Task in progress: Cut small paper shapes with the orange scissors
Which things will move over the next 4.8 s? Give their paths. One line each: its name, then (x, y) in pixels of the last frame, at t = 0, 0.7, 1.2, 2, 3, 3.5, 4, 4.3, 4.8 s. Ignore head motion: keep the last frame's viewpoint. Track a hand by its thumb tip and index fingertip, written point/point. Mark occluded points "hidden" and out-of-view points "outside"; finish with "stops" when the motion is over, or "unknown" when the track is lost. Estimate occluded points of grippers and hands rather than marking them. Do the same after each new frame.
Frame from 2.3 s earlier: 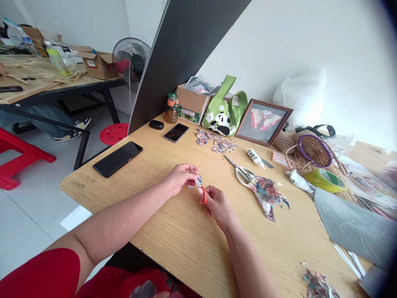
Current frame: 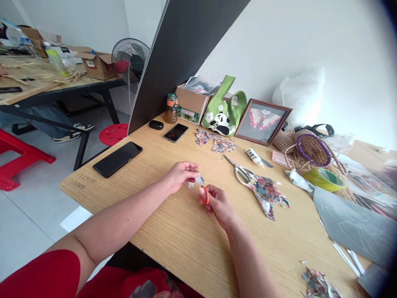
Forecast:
small orange scissors: (205, 192) (205, 191) (205, 191) (205, 191) (210, 185) (195, 211) (189, 215) stops
small patterned paper piece: (198, 180) (198, 181) (199, 180) (198, 180) (193, 173) (180, 158) (182, 160) (181, 159) (185, 162)
paper offcut scrap: hidden hidden hidden hidden (191, 183) (190, 181) (191, 180) (190, 181) outside
left hand: (200, 176)/(200, 168) (203, 178)/(202, 169) (204, 177)/(202, 169) (202, 177)/(202, 169) (193, 166)/(192, 160) (179, 154)/(174, 150) (179, 155)/(174, 151) (181, 158)/(178, 152) (185, 160)/(182, 154)
right hand: (200, 188)/(203, 197) (201, 187)/(204, 196) (197, 188)/(205, 196) (199, 186)/(204, 196) (204, 183)/(211, 190) (201, 218)/(197, 215) (193, 184)/(195, 182) (198, 186)/(196, 185) outside

